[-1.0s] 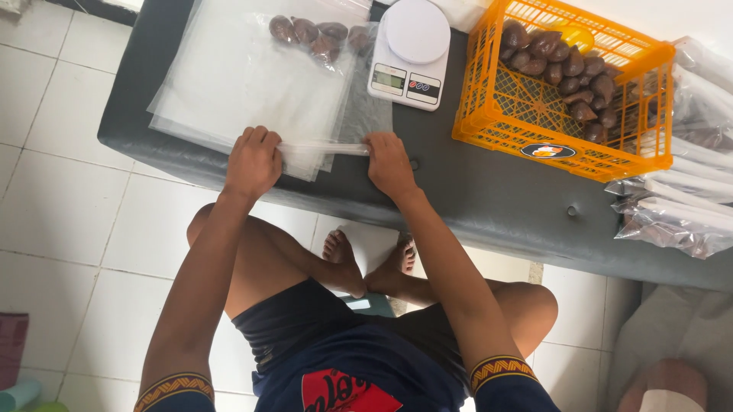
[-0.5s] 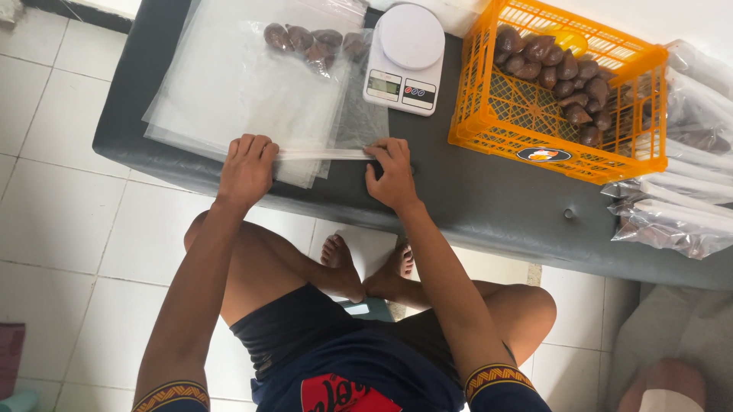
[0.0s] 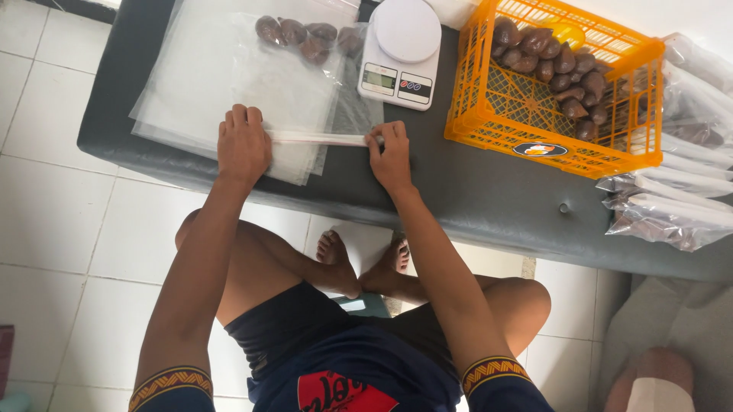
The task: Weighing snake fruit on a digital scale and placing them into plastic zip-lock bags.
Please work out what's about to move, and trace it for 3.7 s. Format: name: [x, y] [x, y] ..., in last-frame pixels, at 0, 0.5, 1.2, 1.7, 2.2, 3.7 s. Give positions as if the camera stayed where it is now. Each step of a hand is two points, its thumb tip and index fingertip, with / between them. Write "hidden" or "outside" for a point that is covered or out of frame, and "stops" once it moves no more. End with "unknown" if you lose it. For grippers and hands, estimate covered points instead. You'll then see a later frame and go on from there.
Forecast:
clear zip-lock bag of snake fruit: [313, 76] [315, 76] [314, 90] [315, 97] [317, 106] [316, 108]
left hand: [259, 133]/[257, 127] [257, 136]/[260, 133] [266, 152]/[265, 139] [265, 141]/[268, 140] [270, 140]/[273, 132] [267, 127]/[269, 125]

